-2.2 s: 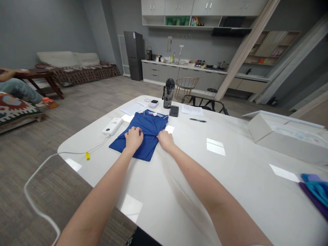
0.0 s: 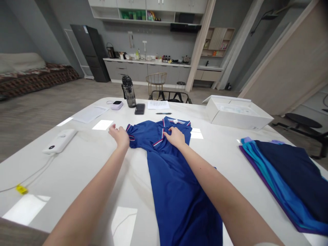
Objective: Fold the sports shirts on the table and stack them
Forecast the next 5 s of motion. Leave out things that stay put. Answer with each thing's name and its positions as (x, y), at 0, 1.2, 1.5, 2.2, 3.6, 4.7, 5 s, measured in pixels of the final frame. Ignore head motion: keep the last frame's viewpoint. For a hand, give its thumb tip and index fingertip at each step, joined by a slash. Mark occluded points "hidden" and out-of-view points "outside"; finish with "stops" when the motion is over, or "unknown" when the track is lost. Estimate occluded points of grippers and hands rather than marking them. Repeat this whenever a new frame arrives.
royal blue polo shirt with striped trim: (174, 174) (179, 171) (179, 172) (182, 173) (178, 151) (183, 155) (185, 155)
left hand: (124, 127)/(124, 122) (131, 131)/(123, 128) (155, 136)/(153, 130) (160, 155)/(160, 139) (160, 112)/(159, 111) (174, 150)/(175, 148) (171, 154)/(174, 149)
right hand: (165, 131)/(169, 131) (235, 145)/(241, 140) (206, 142)/(206, 143) (215, 154)/(214, 149) (195, 113)/(196, 114) (195, 153)/(196, 150) (199, 162)/(200, 161)

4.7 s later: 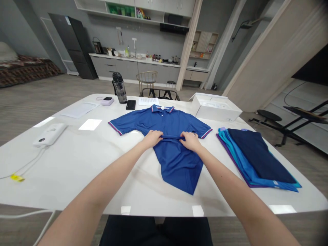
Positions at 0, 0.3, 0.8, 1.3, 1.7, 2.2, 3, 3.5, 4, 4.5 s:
royal blue polo shirt with striped trim: (171, 142) (171, 141) (168, 141) (164, 155) (163, 158) (165, 159) (166, 155) (166, 153) (165, 152) (163, 146)
left hand: (163, 138)/(163, 137) (159, 141)/(162, 137) (165, 170)/(173, 169) (139, 180)/(139, 183) (141, 197)/(135, 196) (133, 197)/(123, 190) (141, 161)/(135, 150) (156, 139)/(153, 132) (143, 118)/(139, 115) (149, 117)/(148, 112)
right hand: (180, 140)/(181, 138) (182, 146)/(184, 145) (185, 161)/(183, 159) (196, 178)/(195, 176) (204, 199)/(210, 205) (204, 192)/(206, 185) (198, 163)/(201, 160) (184, 140)/(187, 138) (188, 121)/(191, 120) (180, 118)/(182, 115)

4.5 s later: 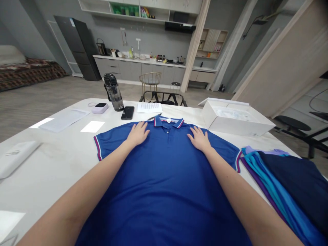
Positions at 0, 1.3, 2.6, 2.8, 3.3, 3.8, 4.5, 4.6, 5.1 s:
royal blue polo shirt with striped trim: (167, 172) (166, 173) (169, 203) (168, 207) (169, 206) (169, 199) (170, 191) (172, 191) (172, 182)
left hand: (149, 131)/(147, 124) (142, 131)/(141, 125) outside/(151, 226) outside (138, 245)/(139, 210) (130, 230)/(126, 196) (154, 178)/(149, 160) (163, 167)/(159, 153) unknown
right hand: (189, 133)/(191, 128) (191, 135)/(193, 130) (197, 245)/(193, 227) outside outside/(209, 220) (214, 226)/(214, 199) (196, 179)/(196, 164) (190, 169)/(190, 156) (185, 151)/(187, 142)

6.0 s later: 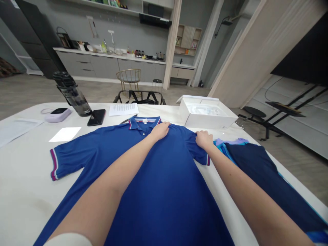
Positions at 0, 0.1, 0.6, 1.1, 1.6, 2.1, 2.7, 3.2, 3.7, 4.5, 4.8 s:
royal blue polo shirt with striped trim: (154, 174) (155, 174) (156, 171) (146, 175) (134, 178) (132, 181) (133, 181) (133, 186) (134, 202) (126, 229) (123, 224)
left hand: (168, 128)/(170, 126) (172, 126)/(173, 124) (175, 125)/(176, 125) (165, 118)/(168, 117) (139, 142)/(133, 144) (133, 130)/(133, 131) (125, 136)/(125, 134) (140, 155)/(140, 144) (139, 155)/(141, 145) (164, 206)/(166, 201) (167, 216)/(170, 211)
right hand: (197, 136)/(196, 134) (201, 137)/(200, 136) (204, 138)/(205, 138) (156, 122)/(161, 126) (171, 128)/(165, 126) (168, 117)/(168, 122) (163, 122)/(164, 121) (156, 146)/(157, 138) (159, 179)/(158, 169) outside outside

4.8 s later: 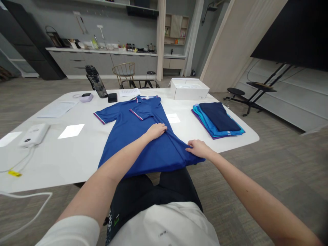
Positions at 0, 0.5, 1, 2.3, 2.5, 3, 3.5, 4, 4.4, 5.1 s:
royal blue polo shirt with striped trim: (145, 133) (141, 133) (143, 130) (138, 134) (139, 135) (139, 133) (138, 132) stops
left hand: (165, 130)/(166, 131) (156, 138)/(159, 138) (152, 143)/(154, 145) (154, 151)/(154, 157) (153, 148)/(150, 154) (156, 152)/(154, 155) (152, 150)/(152, 155) (153, 149)/(150, 153) (153, 149)/(152, 153) (138, 135)/(138, 137)
right hand: (187, 148)/(188, 148) (163, 161)/(162, 161) (160, 143)/(159, 143) (150, 126)/(149, 128) (150, 128)/(148, 129) (150, 128)/(148, 130) (148, 125)/(147, 127) (148, 128)/(146, 128) (148, 127)/(146, 129) (141, 124)/(141, 124)

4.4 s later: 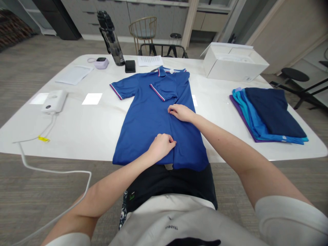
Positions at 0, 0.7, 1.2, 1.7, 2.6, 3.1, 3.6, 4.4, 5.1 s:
royal blue polo shirt with striped trim: (160, 115) (161, 115) (156, 121) (155, 116) (167, 113) (167, 113) (171, 114) stops
left hand: (176, 142)/(174, 145) (160, 121)/(159, 123) (121, 87)/(117, 82) (116, 83)/(113, 85) (174, 97)/(169, 92) (166, 90)/(167, 92) (187, 89)/(182, 91) (159, 66)/(157, 66) (159, 73)/(158, 74)
right hand: (171, 112)/(169, 113) (164, 107)/(163, 107) (149, 84)/(148, 85) (142, 75)/(141, 74) (164, 72)/(166, 76) (158, 73)/(159, 76) (167, 71)/(168, 73) (190, 73)/(191, 75) (184, 74)/(186, 75)

